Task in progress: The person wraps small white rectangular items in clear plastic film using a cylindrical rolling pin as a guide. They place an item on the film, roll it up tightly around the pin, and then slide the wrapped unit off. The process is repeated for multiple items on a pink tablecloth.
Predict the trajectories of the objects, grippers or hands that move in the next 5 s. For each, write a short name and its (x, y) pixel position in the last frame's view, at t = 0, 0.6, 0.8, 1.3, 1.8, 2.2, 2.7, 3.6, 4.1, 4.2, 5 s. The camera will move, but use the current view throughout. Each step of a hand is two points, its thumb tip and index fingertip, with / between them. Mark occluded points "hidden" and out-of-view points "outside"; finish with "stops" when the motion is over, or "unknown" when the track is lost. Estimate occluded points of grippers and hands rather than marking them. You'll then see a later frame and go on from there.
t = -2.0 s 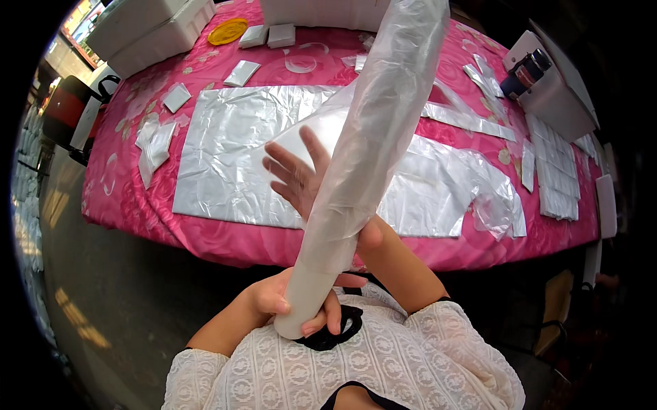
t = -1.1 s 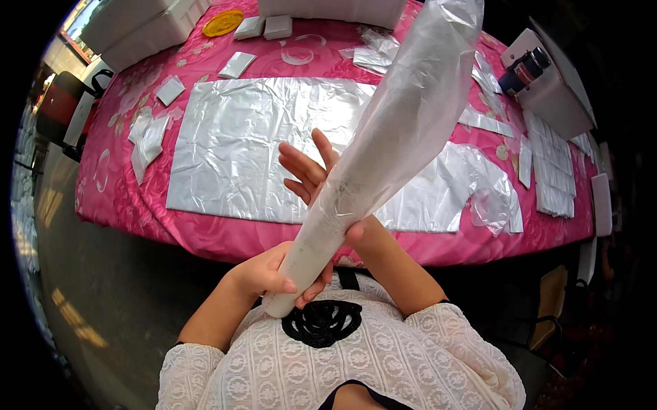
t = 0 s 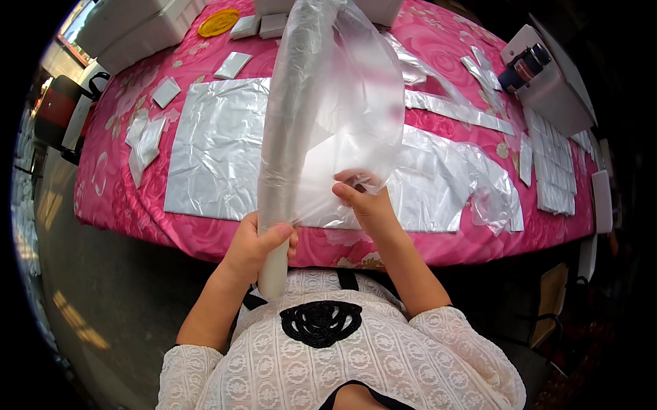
white cylindrical pipe: (284, 138) (341, 151) (317, 155) (295, 140) (302, 134) (294, 153) (327, 195) (319, 213) (322, 220) (324, 217) (318, 222)
clear plastic film sheet: (334, 118) (406, 94) (380, 106) (385, 137) (353, 130) (347, 135) (361, 172) (334, 211) (340, 213) (347, 202) (344, 197)
left hand: (290, 227)/(295, 223) (284, 272)/(317, 267) (287, 241)/(301, 241) (267, 212)/(259, 204) (256, 227)/(247, 214) (248, 242)/(244, 236) (272, 267)/(275, 261) (292, 244)/(282, 224) (295, 250)/(286, 231) (298, 259)/(291, 247) (289, 290)/(293, 267)
right hand: (333, 188)/(335, 178) (347, 164)/(339, 148) (426, 143)/(435, 128) (563, 131)/(572, 114) (394, 141)/(402, 80) (412, 118)/(414, 95) (338, 200)/(321, 184) (359, 220)/(349, 200) (359, 224)/(352, 204) (354, 215)/(346, 197) (362, 187)/(353, 174)

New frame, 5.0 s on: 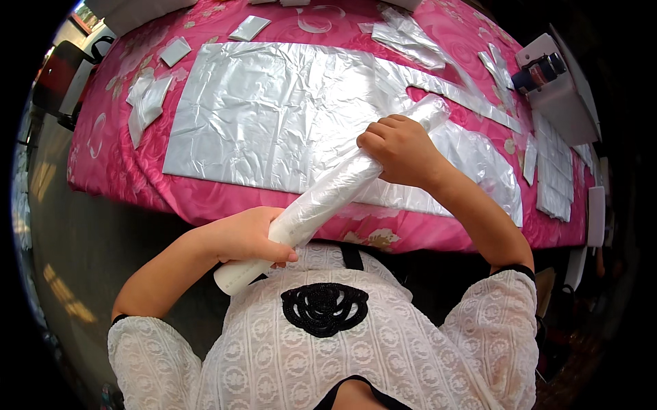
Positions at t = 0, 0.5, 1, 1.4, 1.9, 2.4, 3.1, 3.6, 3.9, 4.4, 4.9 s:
white cylindrical pipe: (331, 193) (334, 199) (330, 206) (342, 187) (340, 188) (346, 190) (312, 202) (310, 204) (308, 208) stops
clear plastic film sheet: (359, 169) (369, 169) (370, 172) (382, 150) (386, 149) (388, 154) (356, 158) (356, 159) (349, 166) (348, 172) (346, 172)
left hand: (296, 262)/(300, 238) (293, 271)/(315, 251) (296, 265)/(320, 241) (274, 267)/(315, 245) (252, 238)/(311, 247) (323, 200)/(325, 224) (283, 247)/(283, 251) (275, 244)/(287, 255) (276, 247)/(287, 260) (273, 254)/(287, 266) (269, 252)/(285, 267)
right hand: (376, 161)/(370, 147) (364, 164)/(356, 153) (358, 177)/(349, 168) (372, 142)/(375, 139) (371, 149)/(366, 142) (360, 171)/(354, 164) (400, 112)/(398, 110) (398, 130)/(398, 130) (370, 155)/(368, 150) (375, 142)/(374, 146) (384, 146)/(380, 148)

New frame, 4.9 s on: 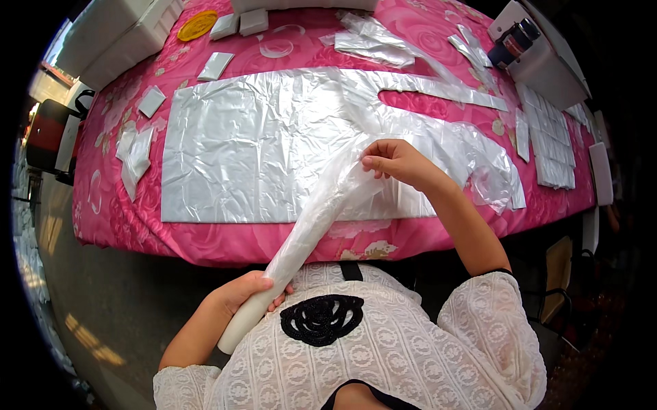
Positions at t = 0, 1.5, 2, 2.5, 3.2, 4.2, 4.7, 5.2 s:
white cylindrical pipe: (302, 238) (246, 173) (294, 175) (297, 166) (288, 165) (314, 155) (345, 159) (356, 156)
clear plastic film sheet: (331, 193) (270, 96) (273, 120) (263, 123) (255, 114) (239, 127) (274, 132) (286, 128)
left hand: (269, 282)/(290, 292) (219, 225)/(263, 234) (264, 158)/(292, 170) (238, 192)/(236, 180) (226, 88)/(226, 89) (167, 137)/(186, 116) (307, 137)/(277, 106) (304, 162)/(309, 136)
right hand: (364, 159)/(362, 160) (373, 174)/(374, 167) (302, 199)/(296, 169) (294, 209)/(285, 178) (287, 217)/(274, 186) (247, 155)/(248, 125) (338, 162)/(327, 132) (366, 160)/(355, 127)

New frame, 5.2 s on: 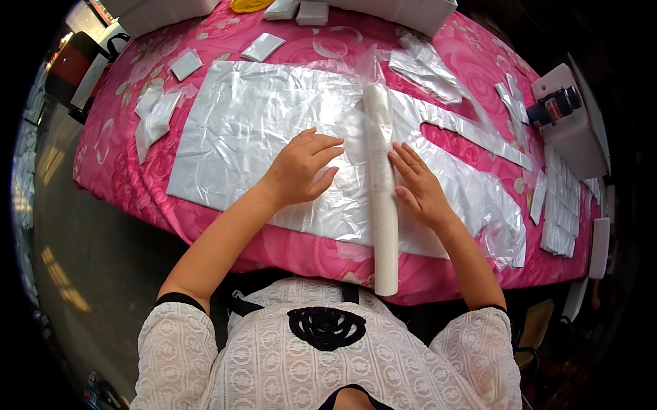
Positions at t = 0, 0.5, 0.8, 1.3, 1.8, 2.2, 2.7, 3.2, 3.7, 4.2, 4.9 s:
white cylindrical pipe: (383, 179) (362, 180) (275, 182) (234, 188) (276, 164) (284, 168) (285, 162) (282, 163) (288, 166) (262, 192) (272, 201)
clear plastic film sheet: (323, 133) (324, 132) (254, 127) (216, 137) (280, 104) (292, 114) (292, 115) (290, 122) (299, 126) (267, 142) (283, 139)
left hand: (332, 173)/(345, 149) (300, 159)/(312, 142) (224, 216)/(230, 198) (259, 257)/(243, 226) (284, 257)/(287, 228) (289, 256)/(286, 239) (290, 252)/(283, 236) (289, 251)/(281, 236) (290, 250)/(283, 235) (234, 273)/(270, 270) (225, 306)/(264, 310)
right hand: (394, 188)/(392, 153) (346, 197)/(340, 161) (264, 199)/(252, 182) (217, 182)/(205, 149) (247, 147)/(256, 127) (277, 184)/(297, 178) (292, 191)/(300, 185) (286, 193)/(298, 170) (289, 203)/(302, 155) (276, 210)/(266, 170) (288, 200)/(277, 188)

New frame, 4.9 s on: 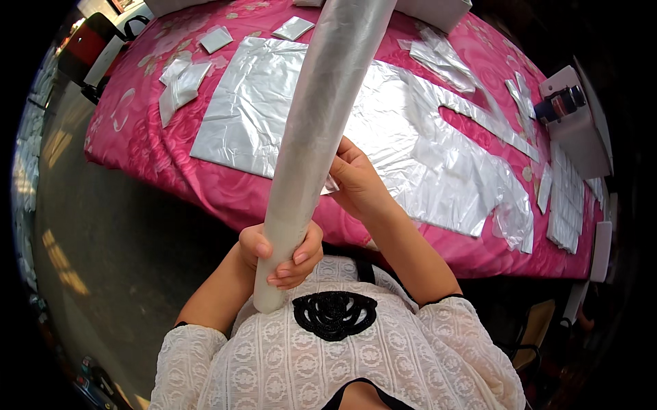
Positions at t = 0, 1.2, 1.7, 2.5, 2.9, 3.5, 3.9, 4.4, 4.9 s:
white cylindrical pipe: (308, 154) (302, 131) (330, 151) (338, 153) (330, 160) (321, 155) (320, 202) (319, 208) (322, 212)
clear plastic film sheet: (328, 92) (355, 87) (375, 98) (363, 100) (350, 106) (347, 111) (354, 169) (358, 168) (380, 158)
left hand: (255, 252)/(295, 261) (310, 209)/(297, 179) (292, 239)/(338, 217) (291, 234)/(326, 230) (308, 215)/(327, 215) (315, 188)/(312, 194) (307, 240)/(301, 233) (307, 243)/(301, 243) (297, 257)/(294, 250)
right hand: (323, 155)/(311, 145) (338, 163)/(339, 149) (345, 195)/(325, 161) (324, 206)/(313, 186) (317, 190)/(315, 180) (333, 187)/(348, 164) (300, 215)/(313, 206) (396, 126)/(400, 131) (432, 117)/(436, 121)

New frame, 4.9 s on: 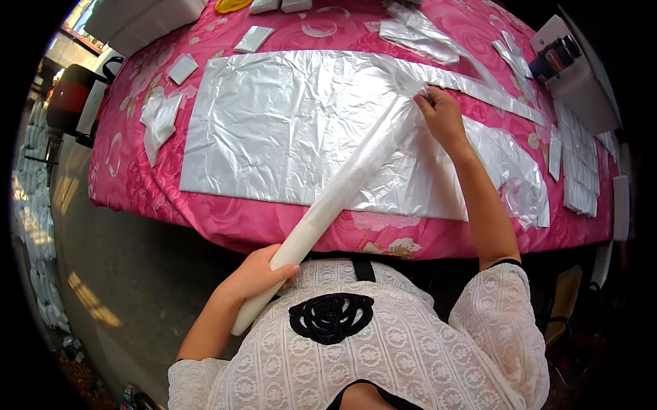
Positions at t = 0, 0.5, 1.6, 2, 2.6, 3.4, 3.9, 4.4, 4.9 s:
white cylindrical pipe: (316, 220) (318, 217) (366, 132) (422, 108) (343, 95) (345, 104) stops
clear plastic film sheet: (368, 154) (374, 148) (368, 160) (360, 160) (360, 160) (360, 192) (365, 146) (364, 145) (366, 140)
left hand: (297, 270)/(295, 262) (293, 232)/(297, 204) (363, 250)/(374, 195) (361, 252)/(369, 195) (350, 247)/(370, 215) (343, 223)/(359, 199) (353, 167)/(346, 137) (361, 183)/(362, 150) (350, 171)/(362, 146)
right hand: (417, 98)/(423, 102) (426, 94)/(433, 97) (402, 164)/(393, 135) (449, 151)/(449, 123) (381, 104)/(367, 83) (377, 208)/(365, 194) (375, 160)/(378, 174) (374, 172)/(382, 150) (382, 174)/(369, 142)

